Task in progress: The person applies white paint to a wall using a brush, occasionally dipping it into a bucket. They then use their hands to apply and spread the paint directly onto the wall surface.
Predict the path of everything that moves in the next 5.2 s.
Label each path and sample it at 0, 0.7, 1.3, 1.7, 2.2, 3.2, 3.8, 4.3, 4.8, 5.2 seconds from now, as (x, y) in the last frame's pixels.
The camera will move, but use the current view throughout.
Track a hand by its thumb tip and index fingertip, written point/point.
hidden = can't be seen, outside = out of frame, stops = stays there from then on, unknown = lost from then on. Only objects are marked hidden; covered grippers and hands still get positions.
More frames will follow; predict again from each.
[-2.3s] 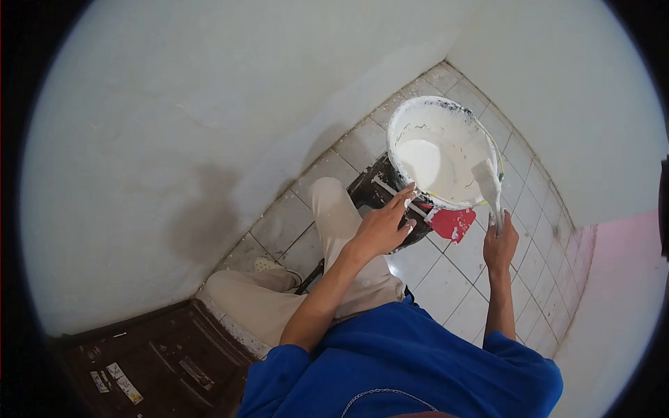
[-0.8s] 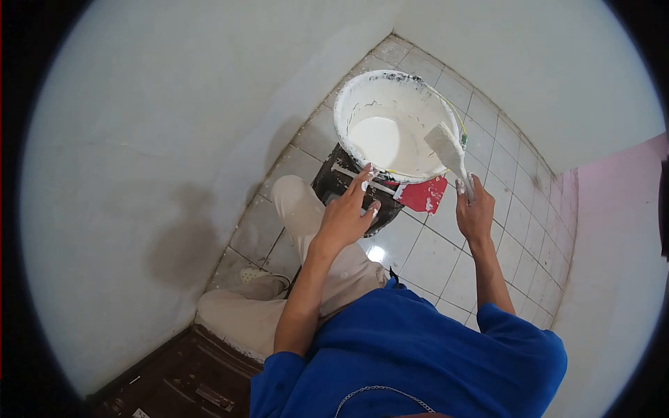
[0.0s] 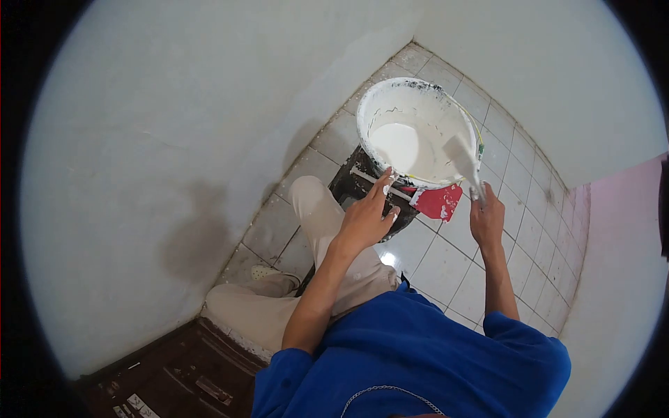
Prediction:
paint-covered flat paintbrush: (467, 168) (475, 169) (474, 172) (469, 173) (474, 174) (417, 146) (250, 223) (252, 229) (239, 227) (240, 226)
left hand: (395, 211)/(387, 176) (399, 210)/(392, 174) (398, 212)/(391, 175) (397, 209)/(390, 174) (397, 209)/(391, 175) (271, 263)/(266, 247) (239, 246)/(238, 246) (232, 239)/(229, 241) (231, 237)/(228, 239) (232, 232)/(229, 236)
right hand: (475, 194)/(478, 186) (477, 199)/(482, 190) (478, 195)/(481, 192) (477, 192)/(481, 189) (479, 191)/(475, 197) (427, 169)/(408, 162) (255, 222)/(255, 227) (254, 230)/(256, 235) (242, 228)/(246, 233) (243, 227)/(245, 232)

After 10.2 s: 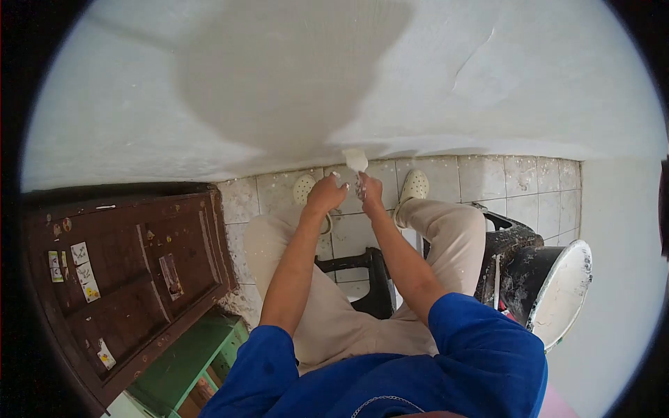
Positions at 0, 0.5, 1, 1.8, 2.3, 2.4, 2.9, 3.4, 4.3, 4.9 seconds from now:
paint-covered flat paintbrush: (358, 167) (359, 172) (368, 164) (375, 168) (377, 165) (377, 162) (377, 166) (376, 174) (359, 168) (357, 167)
right hand: (360, 173)/(360, 181) (359, 176)/(360, 185) (368, 169)/(368, 177) (376, 174)/(377, 184) (379, 169)/(380, 180) (378, 170)/(379, 180) (377, 173)/(378, 185) (377, 175)/(378, 184) (359, 169)/(360, 176) (358, 172)/(359, 182)

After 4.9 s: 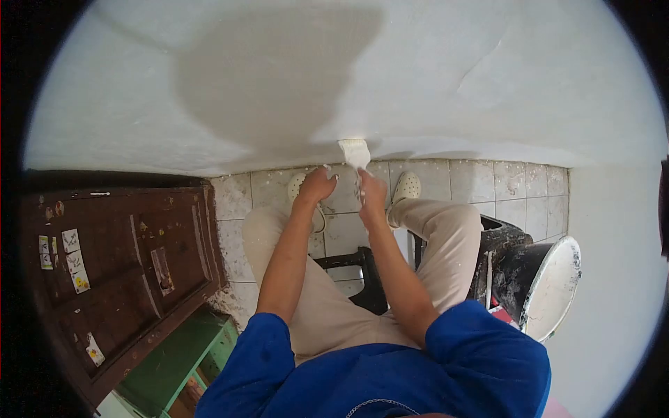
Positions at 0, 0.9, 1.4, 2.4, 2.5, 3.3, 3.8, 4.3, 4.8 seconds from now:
paint-covered flat paintbrush: (359, 163) (357, 161) (353, 161) (350, 174) (350, 180) (340, 165) (351, 161) (372, 175) (368, 168)
left hand: (336, 176)/(326, 167) (338, 176)/(327, 169) (336, 182)/(326, 173) (335, 178)/(325, 170) (335, 176)/(325, 168) (331, 175)/(321, 168) (330, 177)/(321, 170) (360, 181)/(348, 170) (364, 178)/(352, 172)
right hand: (359, 168)/(360, 178) (357, 163)/(358, 174) (354, 167)/(355, 177) (352, 179)/(351, 187) (352, 181)/(351, 187) (344, 163)/(343, 170) (356, 168)/(356, 176) (373, 180)/(371, 187) (369, 170)/(368, 178)

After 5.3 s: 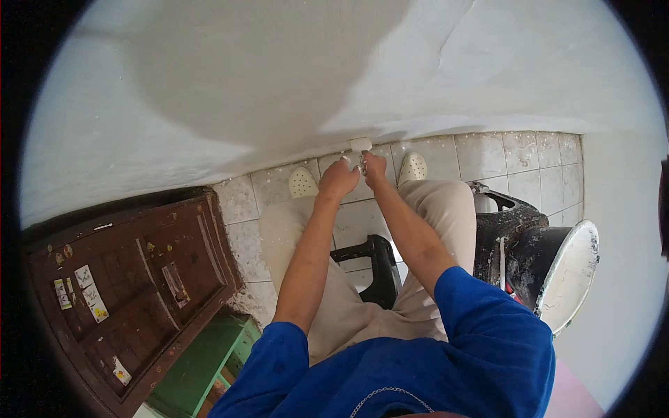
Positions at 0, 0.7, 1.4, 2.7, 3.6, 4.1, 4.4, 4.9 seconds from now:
paint-covered flat paintbrush: (362, 150) (378, 161) (359, 153) (383, 163) (394, 144) (390, 165) (383, 154) (383, 145)
right hand: (363, 151)/(364, 159) (381, 164)/(381, 174) (361, 153)/(359, 160) (384, 165)/(385, 173) (396, 147)/(400, 158) (391, 167)/(392, 174) (384, 154)/(384, 161) (387, 145)/(386, 152)

